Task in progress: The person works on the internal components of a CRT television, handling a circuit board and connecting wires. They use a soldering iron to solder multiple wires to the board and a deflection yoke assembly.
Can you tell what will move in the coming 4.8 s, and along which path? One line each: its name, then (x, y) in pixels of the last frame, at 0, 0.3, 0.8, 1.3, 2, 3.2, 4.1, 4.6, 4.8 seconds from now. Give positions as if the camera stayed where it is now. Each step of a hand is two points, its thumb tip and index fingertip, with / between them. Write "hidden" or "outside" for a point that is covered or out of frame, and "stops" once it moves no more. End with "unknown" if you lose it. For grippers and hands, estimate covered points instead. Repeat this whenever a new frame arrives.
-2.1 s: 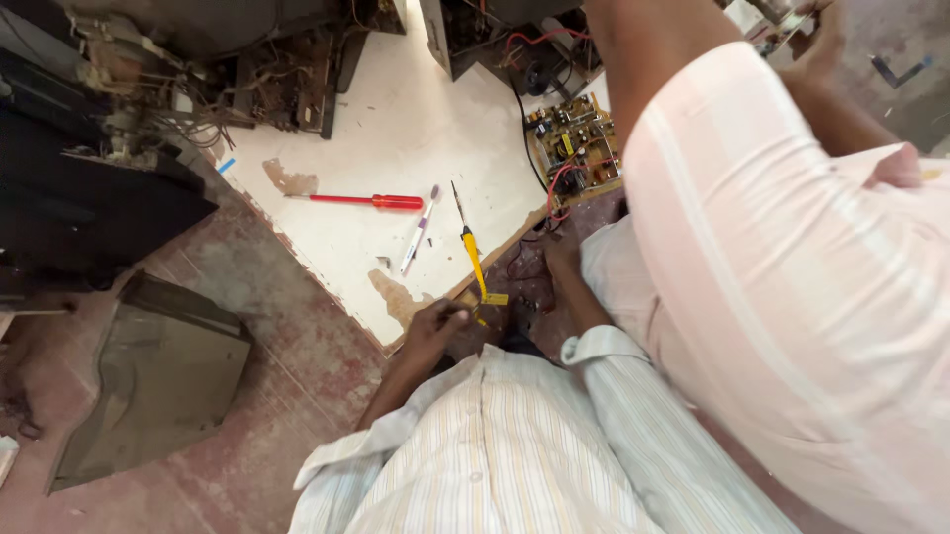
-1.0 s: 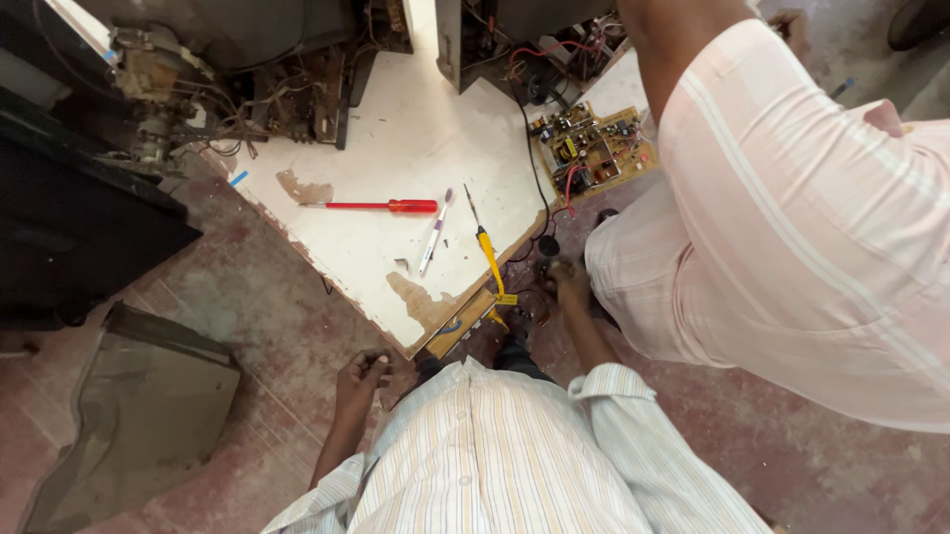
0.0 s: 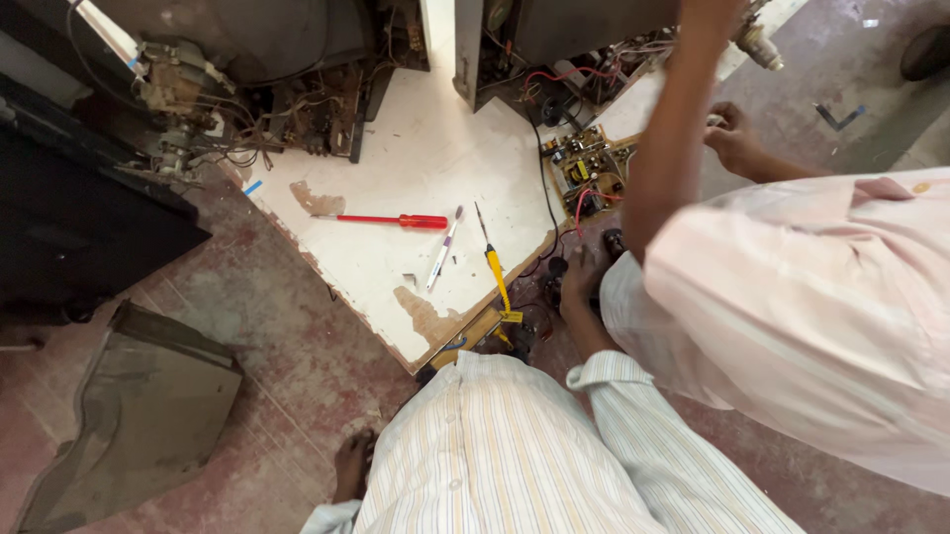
yellow main circuit board: (591, 171) (591, 171) (520, 185) (509, 182) (324, 236) (203, 256) (202, 252) (177, 274) (166, 270)
red screwdriver: (392, 220) (392, 220) (392, 220) (392, 220) (392, 220) (392, 220) (392, 220) (421, 250) (413, 248)
left hand: (371, 418)/(377, 416) (342, 421)/(348, 417) (307, 435)/(316, 430) (303, 443)/(312, 439) (233, 385)/(240, 382) (225, 307)/(240, 316) (187, 306)/(200, 304) (160, 325)/(171, 325) (156, 320)/(167, 319)
right hand: (577, 247)/(580, 241) (554, 283)/(562, 278) (559, 192)/(560, 202) (552, 187)/(555, 194) (466, 304)/(484, 280) (247, 314)/(261, 303) (277, 330)/(295, 315) (357, 242)/(373, 241) (369, 251)/(377, 250)

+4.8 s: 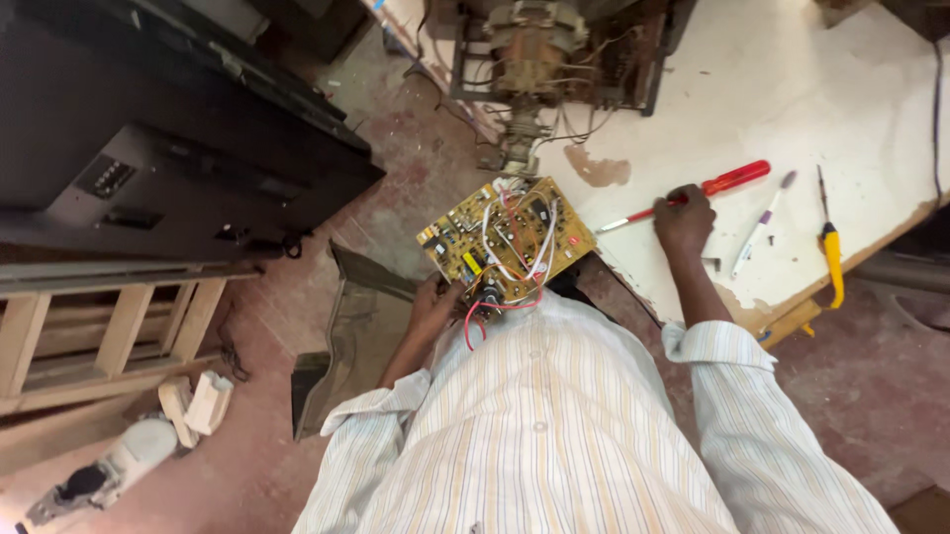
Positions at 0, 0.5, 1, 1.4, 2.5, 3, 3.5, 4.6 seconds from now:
yellow main circuit board: (508, 242) (520, 245) (548, 255) (581, 200) (585, 179) (609, 178) (642, 161) (642, 161)
red screwdriver: (695, 193) (764, 130) stops
dusty CRT neck socket board: (514, 165) (514, 165) (514, 165) (514, 165) (514, 165) (514, 165) (520, 178) (532, 174)
left hand: (461, 283)/(463, 280) (466, 273)/(465, 270) (483, 268)/(483, 258) (524, 204)/(526, 203) (509, 194)/(511, 185) (524, 198)/(519, 178) (535, 183)/(529, 173) (549, 183)/(536, 171)
right hand: (662, 202)/(670, 201) (679, 156)/(681, 148) (592, 183)/(605, 165) (714, 200)/(714, 204) (692, 220)/(702, 213) (586, 200)/(584, 192) (567, 163)/(562, 172) (558, 156)/(558, 164)

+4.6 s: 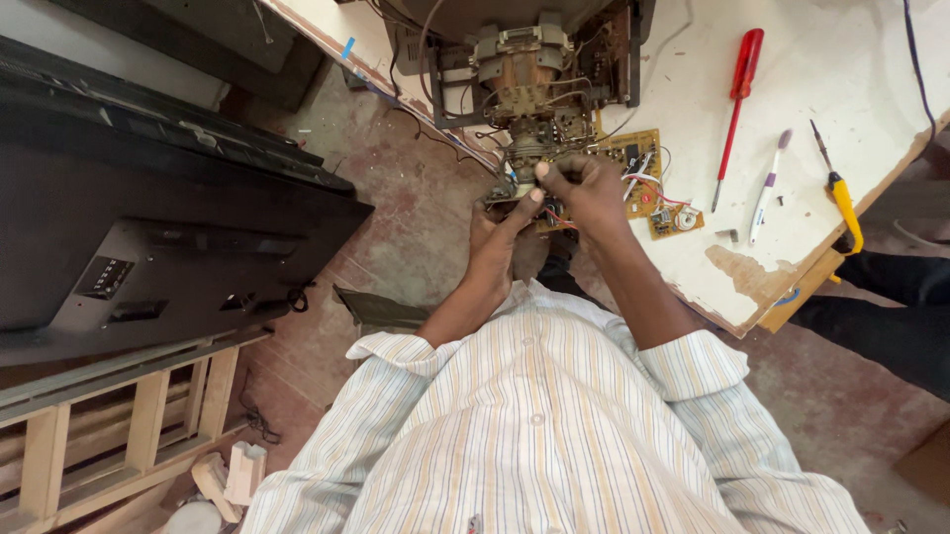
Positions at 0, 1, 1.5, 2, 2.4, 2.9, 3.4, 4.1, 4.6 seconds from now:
dusty CRT neck socket board: (515, 194) (526, 194) (530, 190) (535, 192) (526, 191) (520, 189) stops
thin black wire: (671, 36) (722, 41) (741, 43) (714, 44) stops
right hand: (538, 168)/(540, 176) (615, 149)/(611, 154) (735, 121)/(735, 114) (671, 104)/(670, 102) (540, 155)/(550, 141) (533, 156)/(537, 134) stops

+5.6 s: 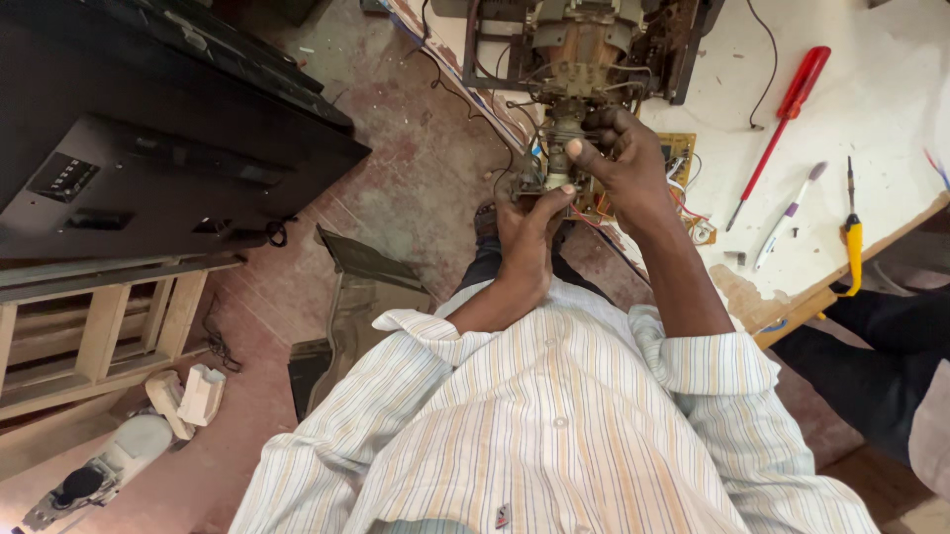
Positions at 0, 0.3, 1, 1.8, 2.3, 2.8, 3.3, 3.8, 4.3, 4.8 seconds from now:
dusty CRT neck socket board: (548, 182) (546, 181) (547, 179) (545, 180) (544, 183) (544, 185) (544, 205) (486, 154) (442, 44) outside
left hand: (566, 192)/(539, 170) (564, 190)/(537, 167) (565, 191)/(538, 165) (564, 192)/(543, 170) (564, 195)/(536, 169) (564, 195)/(534, 168) (567, 226)/(536, 189) (491, 193)/(478, 121) (439, 70)/(440, 6) outside
right hand: (567, 145)/(577, 120) (570, 144)/(580, 124) (573, 146)/(582, 121) (570, 146)/(581, 122) (568, 146)/(578, 121) (566, 144)/(574, 118) (565, 141)/(576, 111) (565, 183)/(589, 152) (583, 166)/(609, 151) (562, 170)/(585, 158)

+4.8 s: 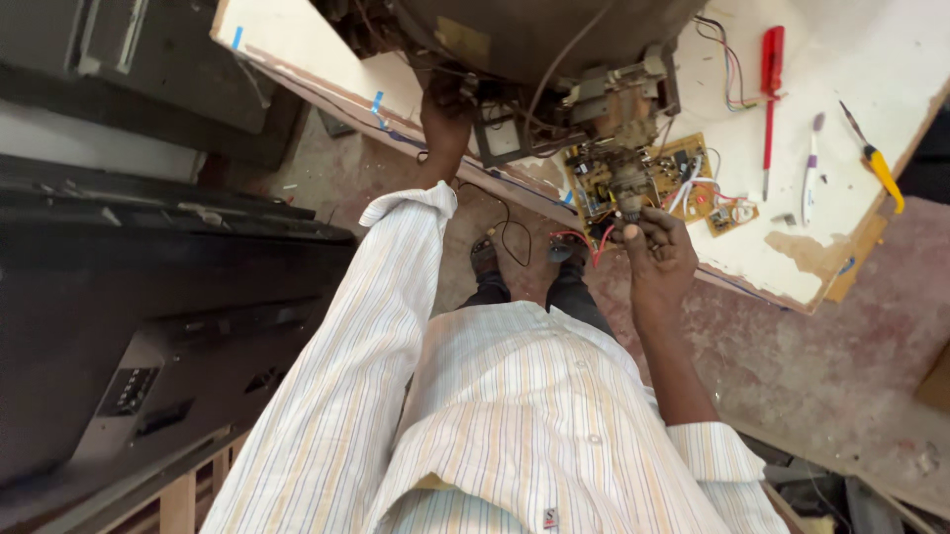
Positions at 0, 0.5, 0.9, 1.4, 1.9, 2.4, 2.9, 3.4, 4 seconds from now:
left hand: (468, 100)/(457, 75) (458, 108)/(437, 84) (399, 85)/(383, 62) outside outside outside outside outside outside
right hand: (631, 226)/(645, 209) (621, 220)/(635, 207) (671, 172)/(682, 160) outside outside outside outside outside outside

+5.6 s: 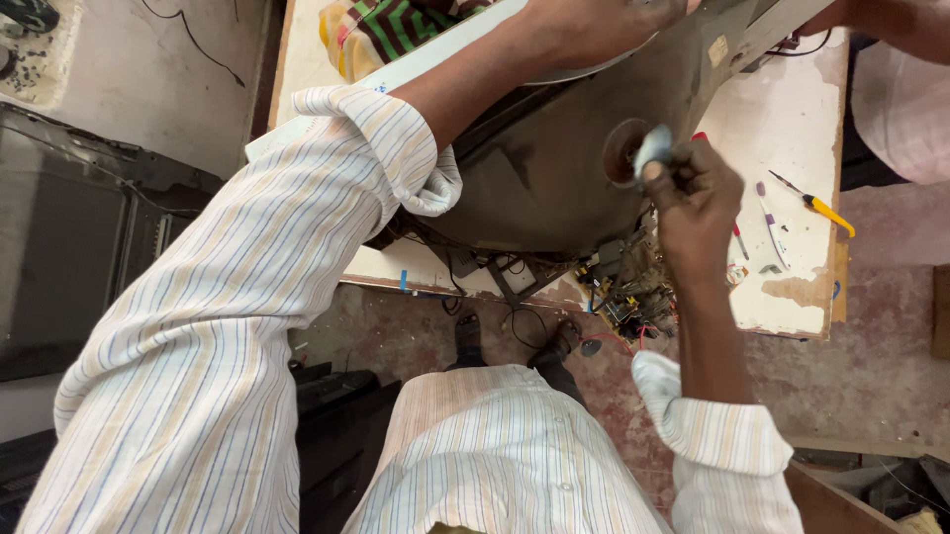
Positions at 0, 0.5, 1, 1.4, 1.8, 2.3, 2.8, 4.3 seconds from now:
rubber anode cap with cable: (653, 151) (427, 294) (557, 359) (561, 336) (577, 360) hidden hidden hidden
right hand: (640, 164)/(648, 164) (446, 337)/(418, 318) (549, 359)/(544, 347) (577, 330)/(557, 323) (590, 370)/(568, 353) (680, 437)/(668, 426) (782, 368)/(767, 359) (829, 343)/(849, 310)

